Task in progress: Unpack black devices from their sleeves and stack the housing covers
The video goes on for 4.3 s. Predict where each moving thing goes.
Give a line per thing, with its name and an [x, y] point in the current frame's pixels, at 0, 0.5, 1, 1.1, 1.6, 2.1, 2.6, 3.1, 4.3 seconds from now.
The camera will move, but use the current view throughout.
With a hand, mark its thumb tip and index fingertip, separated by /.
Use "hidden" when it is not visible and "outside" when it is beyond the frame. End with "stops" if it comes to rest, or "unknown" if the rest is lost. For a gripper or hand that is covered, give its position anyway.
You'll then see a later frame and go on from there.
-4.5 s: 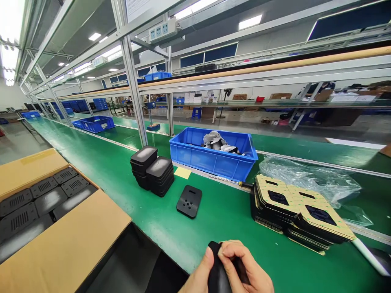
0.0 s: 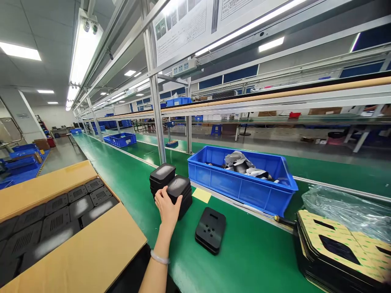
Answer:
black housing cover: [178, 186] [177, 186] [261, 278] [269, 291] outside outside outside outside outside
left hand: [177, 195]/[168, 187] [178, 194]/[169, 185] outside/[220, 257] outside/[226, 268] [238, 277]/outside outside outside outside [236, 276]/outside

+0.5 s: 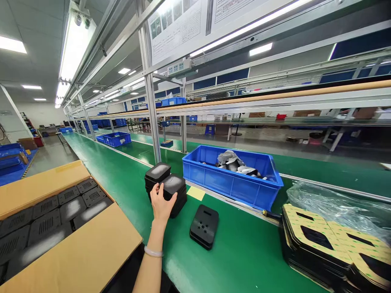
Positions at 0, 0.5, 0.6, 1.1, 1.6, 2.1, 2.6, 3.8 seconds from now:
black housing cover: [172, 184] [250, 266] [257, 277] outside outside outside outside outside
left hand: [173, 192]/[164, 184] outside/[213, 250] outside/[218, 261] [229, 268]/outside outside outside outside [227, 267]/outside

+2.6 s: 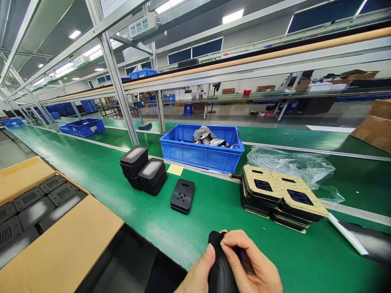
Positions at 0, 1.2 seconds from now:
black housing cover: [221, 266] [209, 257]
left hand: [209, 243]/[231, 237] [199, 225]/[232, 253]
right hand: [226, 245]/[225, 244] [218, 229]/[217, 235]

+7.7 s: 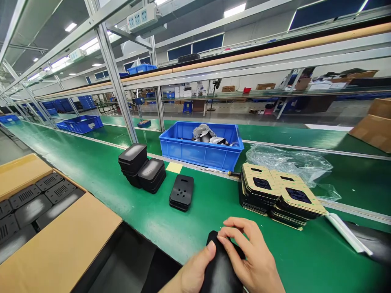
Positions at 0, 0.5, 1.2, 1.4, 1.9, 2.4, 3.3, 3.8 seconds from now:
black housing cover: [220, 266] [217, 267] [210, 263] [204, 253] [196, 238] [197, 227] [193, 225] [196, 242]
black protective sleeve film with white underside: [220, 268] [217, 268] [210, 264] [205, 253] [200, 237] [199, 229] [198, 231] [205, 255]
right hand: [224, 236]/[222, 237] [222, 236]/[217, 239] [219, 236]/[207, 228] [219, 240]/[208, 234] [216, 242]/[208, 241] [212, 226]/[201, 225] [204, 249]/[197, 230] unknown

